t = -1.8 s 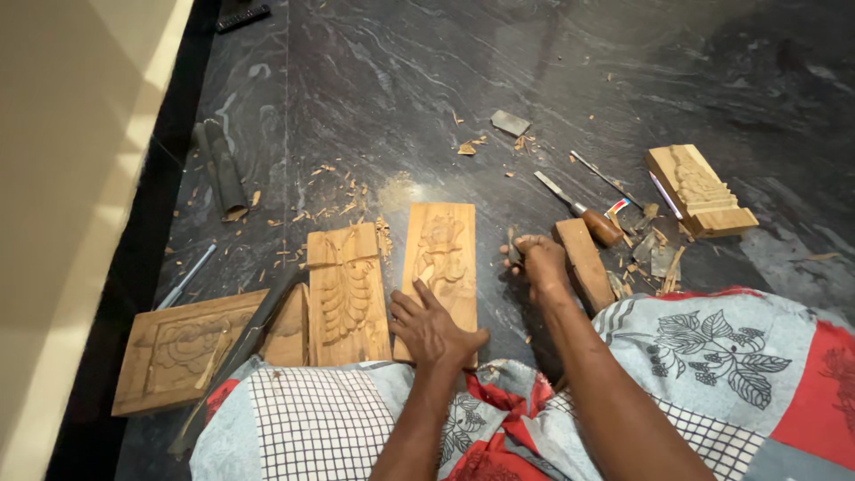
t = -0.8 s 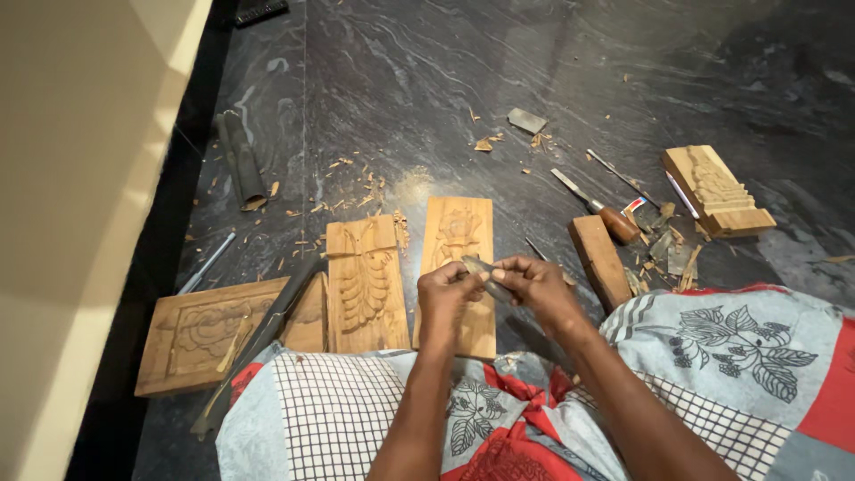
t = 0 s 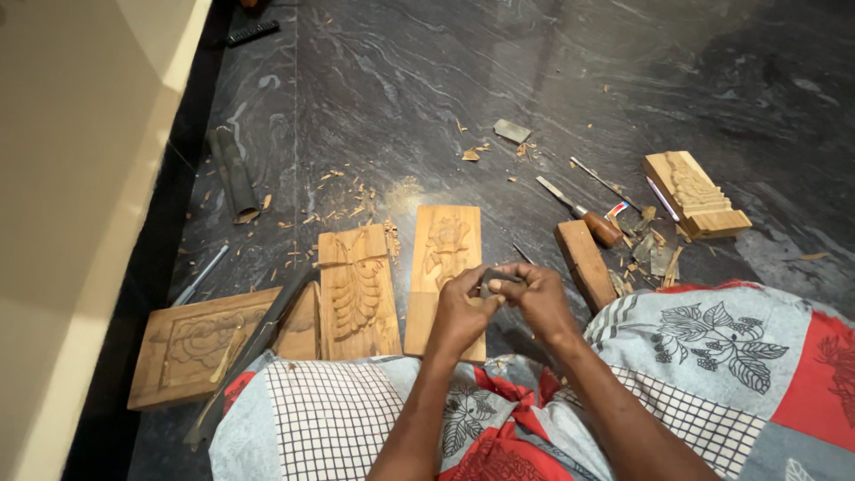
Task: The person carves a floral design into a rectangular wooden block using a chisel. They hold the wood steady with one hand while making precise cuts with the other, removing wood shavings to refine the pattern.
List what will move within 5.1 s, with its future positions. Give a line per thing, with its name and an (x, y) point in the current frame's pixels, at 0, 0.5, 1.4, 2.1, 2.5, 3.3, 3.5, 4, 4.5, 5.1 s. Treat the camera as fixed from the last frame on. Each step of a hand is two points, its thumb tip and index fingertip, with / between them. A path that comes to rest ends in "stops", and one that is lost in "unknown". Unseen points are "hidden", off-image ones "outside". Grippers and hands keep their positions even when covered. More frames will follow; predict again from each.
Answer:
small folded piece of dark sandpaper: (497, 279) (493, 274) (495, 276) (501, 274) (490, 267) (481, 258) (481, 262) (483, 255) (479, 254) (485, 249)
left hand: (501, 299)/(498, 269) (484, 290)/(478, 257) (492, 288)/(493, 275) (488, 320)/(418, 266) (493, 317)/(417, 269) (493, 316)/(415, 273) (491, 316)/(413, 272) (494, 313)/(413, 270) (493, 316)/(413, 272) (484, 328)/(420, 270)
right hand: (495, 282)/(492, 275) (491, 276)/(485, 266) (495, 276)/(499, 279) (488, 270)/(499, 280) (480, 261)/(490, 272) (476, 258)/(482, 264) (474, 258)/(482, 261) (475, 256)/(485, 257) (472, 254)/(480, 257) (479, 256)/(484, 254)

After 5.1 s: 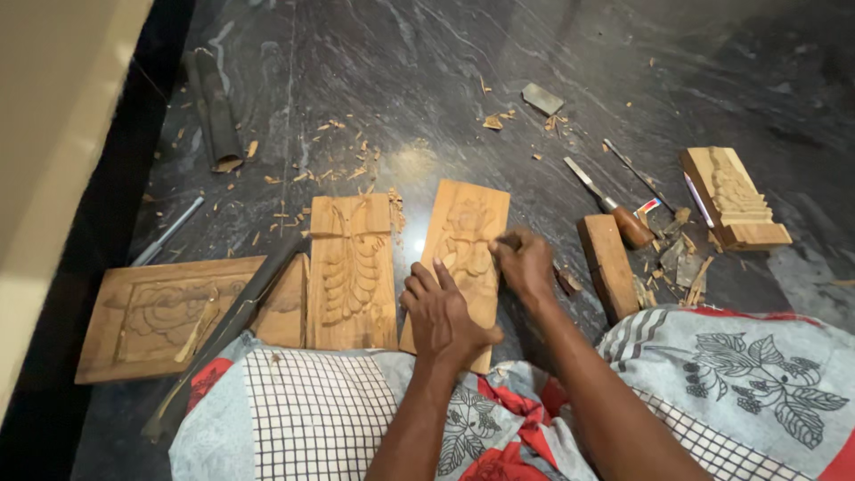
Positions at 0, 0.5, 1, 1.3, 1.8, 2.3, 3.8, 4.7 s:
small folded piece of dark sandpaper: (504, 243) (499, 243) (502, 244) (499, 246) (539, 245) (514, 250) (517, 258) (509, 251)
left hand: (499, 337)/(432, 264) (497, 337)/(434, 265) (498, 340)/(436, 265) (499, 342)/(438, 266) (500, 330)/(439, 264) (512, 310)/(447, 253) (506, 321)/(447, 255) (507, 314)/(446, 255)
right hand: (496, 250)/(501, 248) (495, 251)/(503, 247) (498, 251)/(506, 248) (501, 252)/(506, 246) (526, 239)/(530, 248) (503, 255)/(512, 254) (502, 257)/(509, 252) (503, 259)/(513, 260)

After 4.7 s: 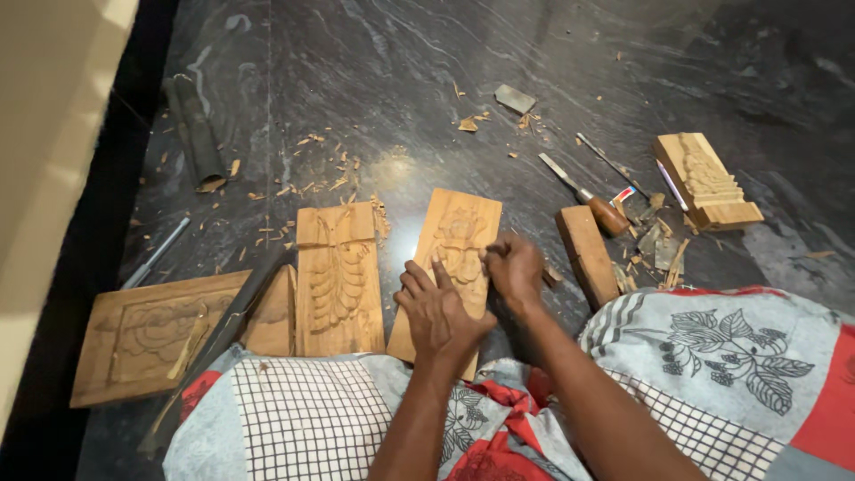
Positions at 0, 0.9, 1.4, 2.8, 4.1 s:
small folded piece of dark sandpaper: (494, 250) (502, 268) (489, 266) stops

